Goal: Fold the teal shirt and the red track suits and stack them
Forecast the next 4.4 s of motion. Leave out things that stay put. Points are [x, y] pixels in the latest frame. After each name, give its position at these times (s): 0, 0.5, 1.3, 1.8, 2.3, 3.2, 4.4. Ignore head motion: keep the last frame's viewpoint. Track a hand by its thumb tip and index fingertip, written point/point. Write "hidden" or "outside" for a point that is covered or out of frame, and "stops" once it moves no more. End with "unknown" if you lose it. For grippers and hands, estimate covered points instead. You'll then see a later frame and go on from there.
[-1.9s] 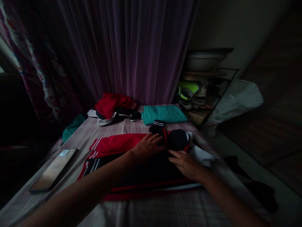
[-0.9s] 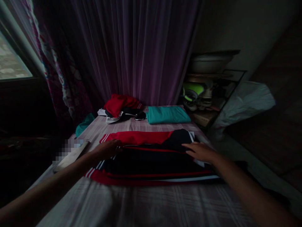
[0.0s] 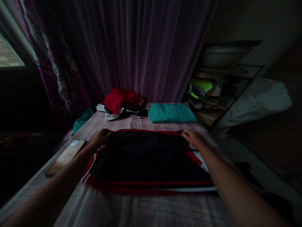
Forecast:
left hand: [113, 133]/[110, 134] [110, 135]/[107, 136] [117, 135]/[119, 131] [130, 142]/[128, 134] stops
right hand: [182, 134]/[181, 135] [183, 132]/[180, 128] [161, 142]/[158, 138] [176, 136]/[180, 132] [180, 133]/[183, 130] [165, 146]/[165, 140] [187, 139]/[192, 141]

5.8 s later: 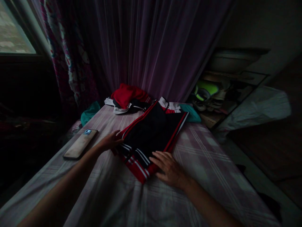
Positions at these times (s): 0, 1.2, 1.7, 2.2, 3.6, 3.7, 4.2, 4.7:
red and navy track jacket: [151, 136] [160, 151] [172, 164] [166, 140] [168, 138] [171, 145] [169, 146] [165, 145]
left hand: [123, 140]/[120, 131] [120, 165]/[134, 159] [136, 171]/[141, 165] unknown
right hand: [158, 171]/[148, 159] [180, 179]/[171, 171] [206, 189]/[191, 178] [187, 144]/[184, 143] [190, 162]/[183, 152] [196, 166]/[187, 157] [192, 132]/[191, 124] [182, 131]/[184, 124]

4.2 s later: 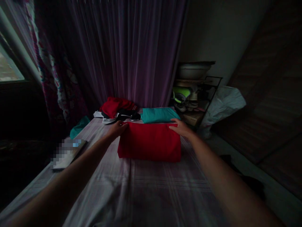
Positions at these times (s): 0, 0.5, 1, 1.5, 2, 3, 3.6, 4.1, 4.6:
red and navy track jacket: [150, 141] [148, 143] [148, 145] [150, 146] [149, 144] [159, 112] stops
left hand: [128, 124]/[125, 126] [131, 130]/[128, 125] [139, 135]/[139, 131] [133, 135]/[134, 132] [130, 140]/[126, 141] [148, 112]/[144, 108] [136, 129]/[138, 129] [114, 124]/[110, 121] unknown
right hand: [169, 127]/[168, 122] [162, 129]/[164, 123] [153, 137]/[154, 132] [165, 137]/[165, 133] [167, 146]/[168, 147] [172, 109]/[175, 106] [157, 116]/[158, 113] [156, 134]/[154, 134] [156, 135]/[154, 135]

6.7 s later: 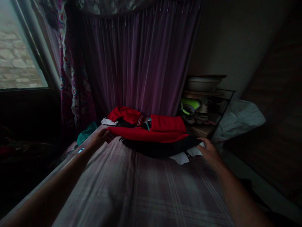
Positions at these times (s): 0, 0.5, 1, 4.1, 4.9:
red track jacket with blue badge: [153, 140] [143, 135] [141, 161] [144, 162] [142, 155]
left hand: [112, 130]/[112, 132] [84, 95]/[81, 100] [115, 150]/[116, 150] [112, 157]/[112, 154] unknown
right hand: [197, 145]/[195, 139] [213, 111]/[212, 105] [168, 184]/[160, 174] [190, 151]/[196, 157] [173, 126]/[173, 124]

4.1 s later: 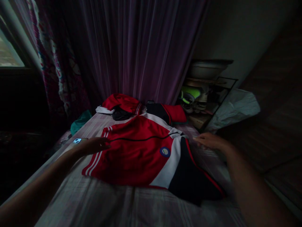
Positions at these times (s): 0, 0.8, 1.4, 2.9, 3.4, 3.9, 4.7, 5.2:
red track jacket with blue badge: [144, 151] [140, 144] [142, 142] [137, 140] [139, 138] [142, 137] [141, 136] [146, 149]
right hand: [190, 139]/[196, 145] [173, 115]/[172, 113] [191, 142]/[189, 143] [177, 144]/[177, 144] unknown

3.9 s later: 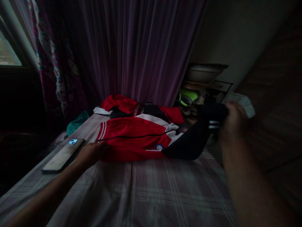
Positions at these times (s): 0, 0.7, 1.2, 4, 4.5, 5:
red track jacket with blue badge: [139, 139] [139, 138] [143, 151] stops
left hand: [107, 146]/[105, 149] [99, 150]/[94, 143] [95, 149]/[96, 146] [101, 140]/[101, 143] unknown

